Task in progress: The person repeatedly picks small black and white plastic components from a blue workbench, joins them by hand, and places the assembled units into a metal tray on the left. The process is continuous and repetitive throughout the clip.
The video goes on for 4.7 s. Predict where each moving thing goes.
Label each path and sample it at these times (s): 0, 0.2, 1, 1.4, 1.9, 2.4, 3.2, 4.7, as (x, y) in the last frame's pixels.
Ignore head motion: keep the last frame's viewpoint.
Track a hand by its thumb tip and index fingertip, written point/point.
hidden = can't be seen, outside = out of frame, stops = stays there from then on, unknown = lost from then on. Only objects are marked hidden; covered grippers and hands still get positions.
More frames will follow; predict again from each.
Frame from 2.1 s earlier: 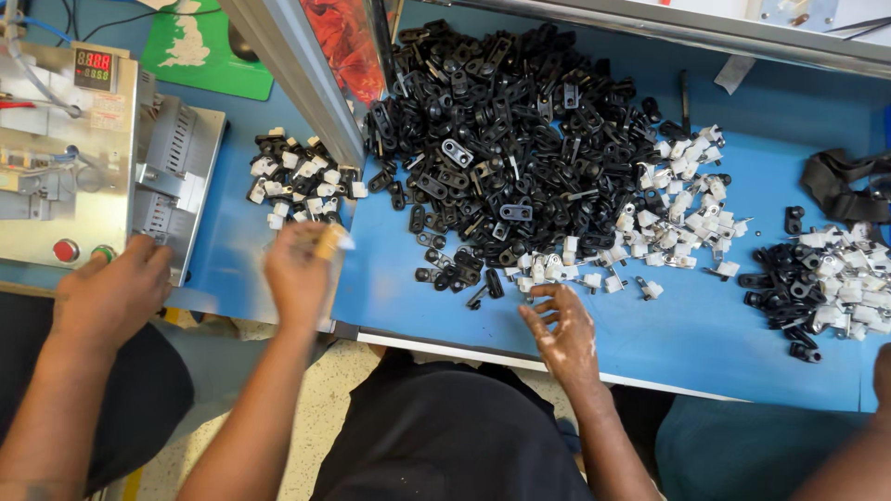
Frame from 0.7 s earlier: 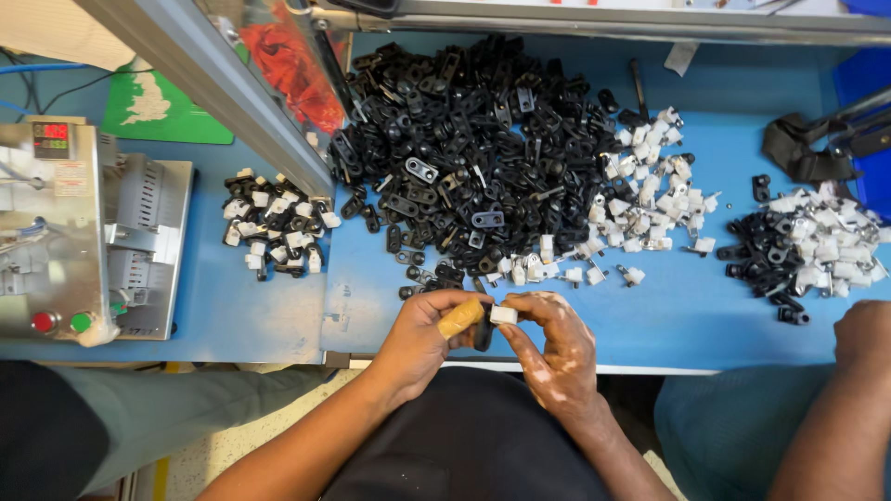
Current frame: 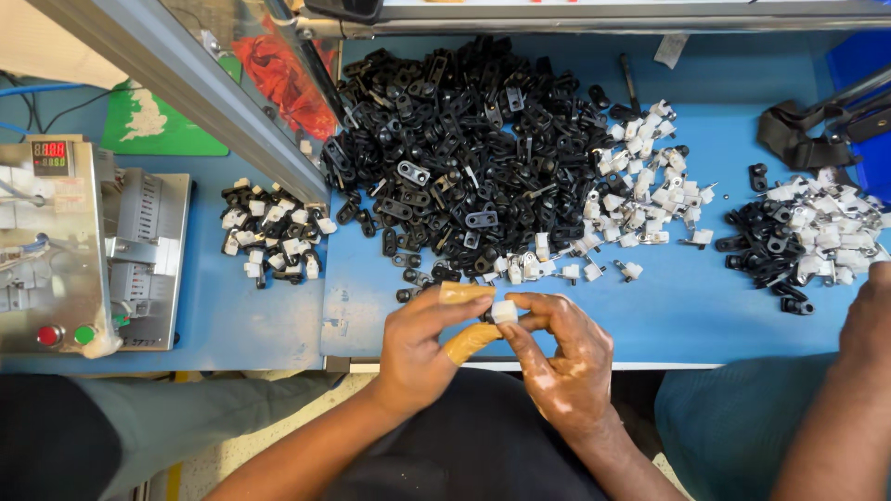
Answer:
small white plastic switch: (504, 312) (503, 310) hidden hidden hidden hidden (488, 330) hidden
left hand: (481, 340)/(481, 308) (479, 319)/(486, 282) outside outside/(885, 313) (833, 349)/(800, 327) (591, 230)/(589, 204) (461, 321)/(464, 302) (433, 303)/(429, 284)
right hand: (508, 326)/(519, 301) (495, 327)/(511, 295) outside outside outside (700, 264)/(714, 243) (465, 353)/(510, 310) (494, 287)/(503, 258)

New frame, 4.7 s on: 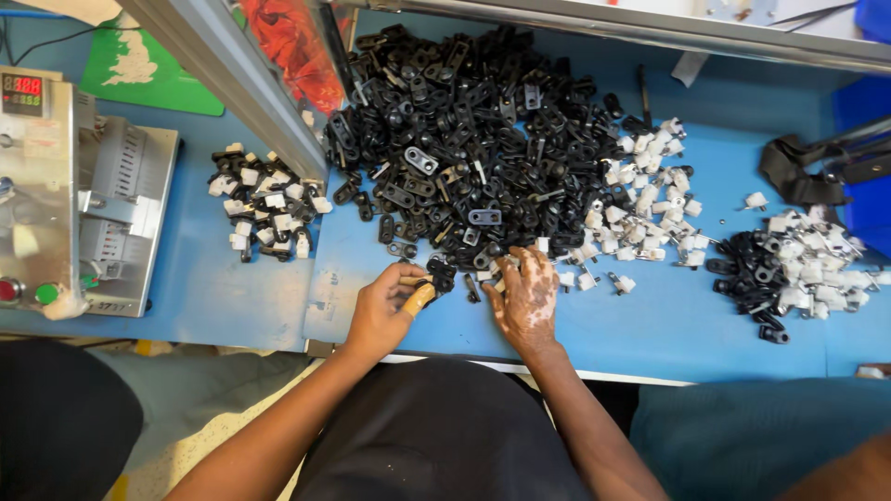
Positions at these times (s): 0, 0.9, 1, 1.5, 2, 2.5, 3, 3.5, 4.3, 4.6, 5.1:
black oblong plastic plate: (437, 283) (464, 296) (461, 297) (483, 319) (510, 314) (502, 309) (503, 302) (494, 313) (475, 339) (486, 320) (483, 332)
small white plastic switch: (501, 283) (532, 299) (519, 297) (501, 318) (519, 312) (509, 314) (513, 299) (507, 310) (488, 329) (501, 318) (496, 327)
left hand: (425, 296)/(423, 277) (448, 283)/(463, 277) (452, 280)/(467, 285) (485, 295)/(492, 314) (503, 329)/(517, 297) (489, 305)/(505, 289) (485, 303)/(496, 280) (482, 319)/(494, 288) (469, 338)/(478, 311) (480, 336)/(487, 305) (475, 340)/(489, 306)
right hand: (488, 286)/(500, 258) (519, 305)/(521, 283) (512, 311)/(515, 289) (512, 322)/(513, 306) (517, 327)/(526, 306) (505, 329)/(529, 308) (512, 318)/(519, 292) (507, 326)/(516, 297) (496, 337)/(499, 318) (498, 335)/(506, 307) (498, 345)/(506, 314)

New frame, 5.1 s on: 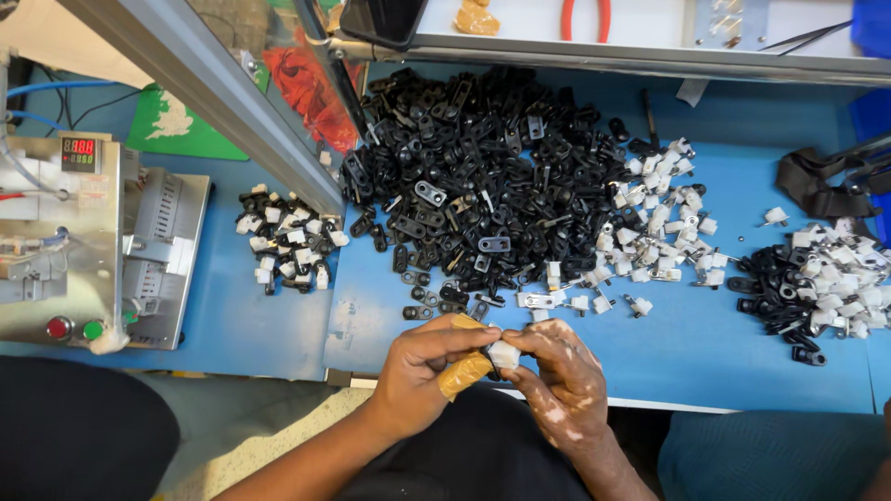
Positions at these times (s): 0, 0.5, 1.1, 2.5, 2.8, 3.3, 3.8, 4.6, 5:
black oblong plastic plate: (491, 360) (498, 360) (497, 347) (508, 347) (513, 352) (495, 349) (508, 376) (328, 341) (259, 327)
small white plastic switch: (504, 355) (513, 356) (510, 340) (527, 351) (543, 363) (497, 382) (499, 395) (331, 342) (268, 322)
left hand: (484, 369)/(495, 335) (488, 373)/(507, 330) (499, 353)/(506, 321) (482, 360)/(483, 330) (483, 366)/(486, 336) (498, 356)/(486, 315) (492, 364)/(497, 342) (381, 298)/(366, 281) (412, 322)/(401, 310)
right hand: (507, 373)/(513, 342) (509, 377)/(534, 341) (511, 347)/(529, 324) (508, 371)/(543, 337) (513, 372)/(534, 353) (493, 395)/(507, 358) (485, 404)/(515, 385) (492, 350)/(497, 330) (508, 340)/(512, 330)

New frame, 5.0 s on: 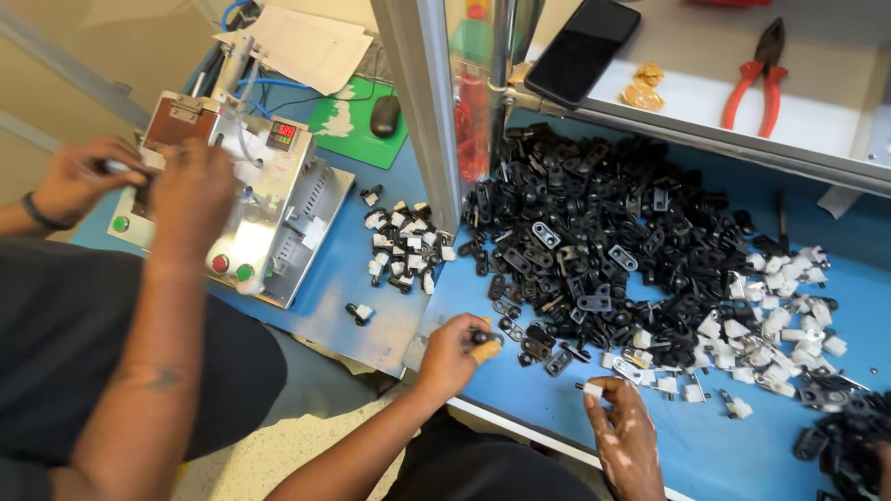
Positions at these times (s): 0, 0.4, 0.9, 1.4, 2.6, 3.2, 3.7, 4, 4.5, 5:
black oblong plastic plate: (482, 338) (549, 368) (582, 378) (600, 348) (652, 345) (634, 358) (641, 357) (654, 378) (678, 415) (650, 414)
small white plastic switch: (592, 391) (575, 381) (607, 369) (638, 347) (672, 344) (651, 372) (670, 371) (664, 397) (697, 439) (658, 443)
left hand: (496, 349)/(488, 335) (534, 366)/(540, 347) (549, 367)/(567, 358) (568, 344)/(574, 369) (600, 363)/(583, 343) (595, 381)/(591, 343) (569, 373)/(573, 348) (599, 379)/(595, 361) (599, 385)/(607, 372) (597, 393)/(604, 364)
right hand: (588, 396)/(592, 388) (569, 392)/(573, 374) (585, 393)/(594, 371) (604, 377)/(604, 366) (598, 387)/(621, 363) (589, 406)/(605, 389) (609, 387)/(628, 375) (598, 417)/(618, 401) (577, 439)/(634, 424) (569, 432)/(613, 419)

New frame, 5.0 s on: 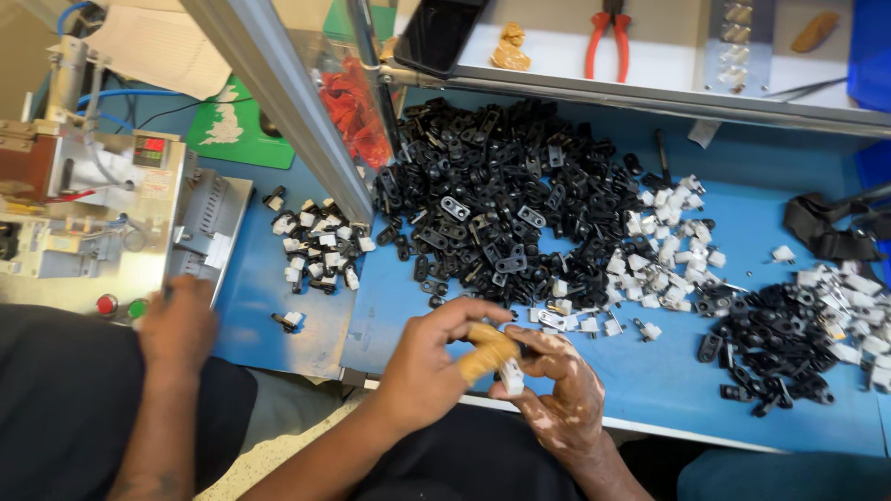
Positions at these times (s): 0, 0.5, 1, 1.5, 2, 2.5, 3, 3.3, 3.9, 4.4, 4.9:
black oblong plastic plate: (515, 354) (472, 355) (448, 353) (305, 277) (304, 285) stops
small white plastic switch: (511, 377) (463, 379) (436, 369) (302, 261) (308, 278) stops
black oblong plastic plate: hidden hidden hidden hidden hidden (499, 335) (495, 354) (489, 353) (511, 320) (507, 338) (533, 341)
small white plastic switch: hidden hidden hidden hidden (512, 338) (522, 332) (514, 346) (511, 345) (522, 326) (522, 327) (544, 347)
left hand: (504, 347)/(508, 318) (481, 346)/(482, 313) (451, 338)/(469, 323) (318, 270)/(316, 265) (429, 313)/(436, 299) (479, 334)/(493, 327) (484, 331)/(494, 343) (487, 334)/(495, 347) (496, 344)/(504, 308) (503, 323)/(502, 314) (508, 345)/(508, 331)
right hand: (495, 389)/(530, 367) (469, 392)/(500, 347) (454, 402)/(498, 382) (530, 357)/(548, 340) (524, 351)/(525, 329) (521, 346)/(526, 324) (520, 359)/(519, 341) (523, 355)/(517, 340) (517, 341)/(527, 317) (517, 344)/(532, 319) (525, 360)/(557, 332)

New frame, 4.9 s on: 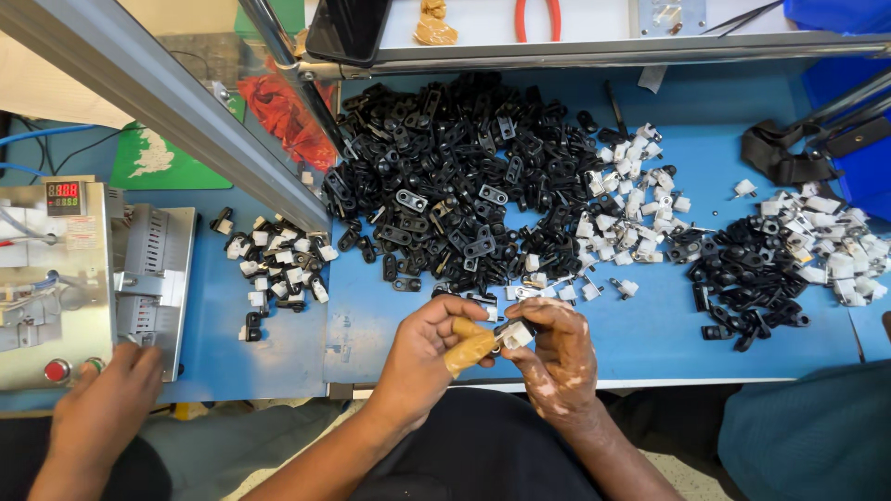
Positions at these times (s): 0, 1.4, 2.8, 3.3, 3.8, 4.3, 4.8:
black oblong plastic plate: (507, 330) (551, 356) (281, 304) (285, 328) stops
small white plastic switch: (517, 335) (546, 389) hidden (293, 323) stops
black oblong plastic plate: hidden hidden hidden (431, 321) (458, 327) (483, 360) (485, 367)
small white plastic switch: hidden hidden (490, 314) (528, 329) (507, 323) (501, 344) (496, 360)
left hand: (483, 337)/(481, 322) (528, 355)/(530, 326) (303, 297)/(294, 283) (431, 329)/(421, 315) (446, 326)/(459, 311) (463, 348)/(475, 341) (475, 358)/(481, 349)
right hand: (503, 349)/(530, 315) (502, 398)/(552, 373) (507, 335)/(521, 314) (530, 341)/(526, 325) (503, 335)/(508, 319) (503, 353)/(505, 336) (509, 366)/(500, 347)

